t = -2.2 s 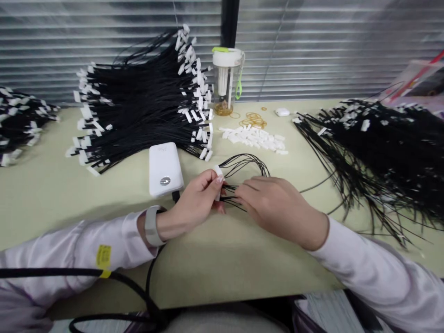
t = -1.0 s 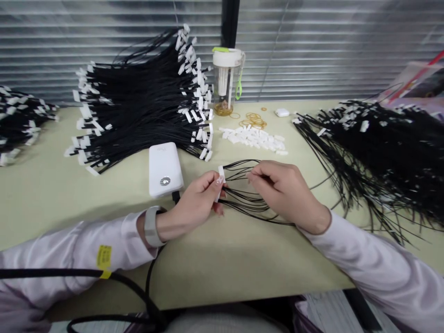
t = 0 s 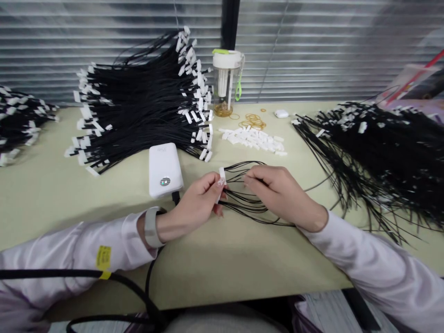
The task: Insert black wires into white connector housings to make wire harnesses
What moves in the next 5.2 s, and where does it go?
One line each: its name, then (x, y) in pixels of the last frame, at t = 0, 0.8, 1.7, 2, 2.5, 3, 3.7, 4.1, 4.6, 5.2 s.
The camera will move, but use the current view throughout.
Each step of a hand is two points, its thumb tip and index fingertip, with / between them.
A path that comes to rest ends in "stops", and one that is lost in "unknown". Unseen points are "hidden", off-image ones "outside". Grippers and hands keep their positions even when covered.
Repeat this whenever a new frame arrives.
black wire harness with white connectors: (246, 192) (241, 170) (239, 171) (240, 170) (241, 183) (242, 188) (241, 202) (238, 179) (240, 175) (248, 193)
left hand: (224, 179)/(224, 192) (213, 171)/(214, 180) (210, 170)/(214, 178) (209, 170)/(212, 177) (216, 173)/(217, 181) (218, 173)/(220, 183) (227, 182)/(226, 196) (216, 172)/(218, 183) (214, 171)/(214, 178) (223, 178)/(225, 189)
right hand: (246, 180)/(253, 193) (274, 165)/(288, 179) (266, 185)/(268, 193) (294, 146)/(303, 123) (257, 175)/(252, 170) (253, 183)/(248, 188) (244, 190)/(237, 193) (250, 188)/(258, 192) (316, 140)/(312, 123) (250, 178)/(256, 186)

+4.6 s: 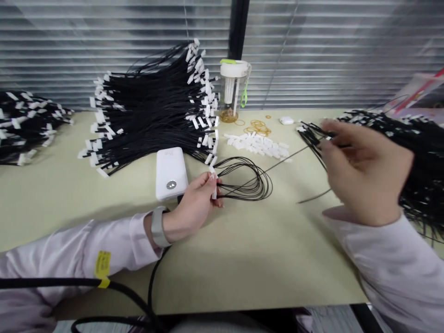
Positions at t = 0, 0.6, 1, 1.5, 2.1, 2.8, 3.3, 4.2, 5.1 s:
black wire harness with white connectors: (246, 180) (253, 199) (254, 200) (254, 202) (245, 207) (250, 160) (183, 119) (146, 72) hidden
left hand: (220, 175)/(220, 183) (229, 183)/(230, 194) (231, 185)/(231, 196) (233, 188)/(231, 199) (235, 191)/(232, 202) (79, 193)/(123, 160) (82, 138)/(81, 132) (115, 83)/(107, 73) (233, 142)/(232, 146)
right hand: (323, 148)/(319, 131) (256, 183)/(262, 193) (255, 183)/(264, 195) (250, 185)/(258, 199) (248, 200)/(243, 191) (381, 129)/(383, 133) (269, 93)/(264, 98) (270, 128)/(271, 128) (305, 143)/(309, 138)

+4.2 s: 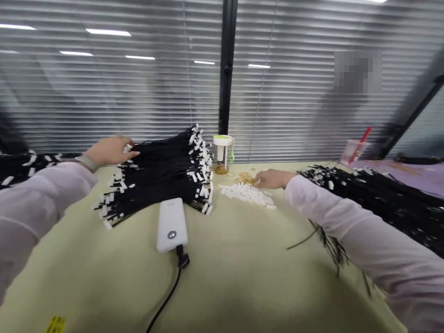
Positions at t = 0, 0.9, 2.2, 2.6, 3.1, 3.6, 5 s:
black wire bundle with white connector: hidden (305, 187) hidden (301, 210) (240, 249) (241, 248) (251, 261)
small white connector housing: hidden hidden (232, 199) (225, 221) (225, 224) (228, 223) (235, 233)
left hand: (141, 153)/(136, 146) (225, 192)/(225, 195) (232, 202)/(235, 200) (227, 225)/(227, 228) (229, 227)/(233, 229) (229, 224)/(231, 231) (234, 235)/(231, 251)
right hand: (253, 181)/(254, 180) (285, 191)/(288, 187) unknown

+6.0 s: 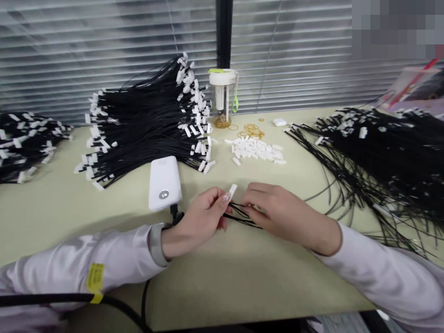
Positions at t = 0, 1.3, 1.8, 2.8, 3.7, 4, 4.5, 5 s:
black wire bundle with white connector: (246, 217) (266, 217) (263, 217) (261, 220) (249, 213) (267, 215) (266, 219) (265, 219)
right hand: (246, 206)/(246, 212) (269, 170)/(265, 167) (254, 186)/(252, 191) (252, 191)/(255, 191) (252, 202)/(256, 208) (308, 143)/(304, 133) (265, 179)/(258, 174) (261, 185)/(264, 197)

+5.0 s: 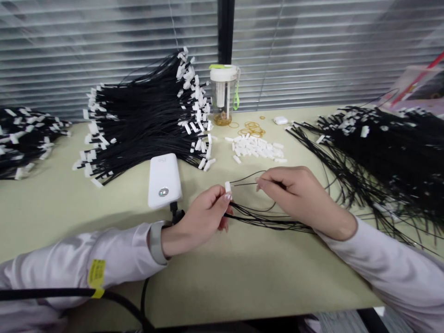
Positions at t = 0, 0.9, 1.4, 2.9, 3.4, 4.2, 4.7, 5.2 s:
black wire bundle with white connector: (266, 217) (268, 226) (270, 233) (256, 201) (257, 204) (250, 206) (257, 209) (279, 201)
small white connector housing: (228, 189) (232, 194) (236, 201) (216, 180) (218, 181) (227, 187) stops
left hand: (231, 194)/(229, 206) (235, 202)/(231, 213) (238, 208)/(234, 218) (222, 185)/(222, 195) (225, 186)/(225, 195) (232, 193)/(229, 203) stops
right hand: (263, 184)/(265, 196) (255, 191)/(260, 204) (251, 194)/(249, 204) (271, 191)/(275, 201) (264, 201)/(275, 218) (253, 206)/(252, 211) (265, 197)/(269, 206) unknown

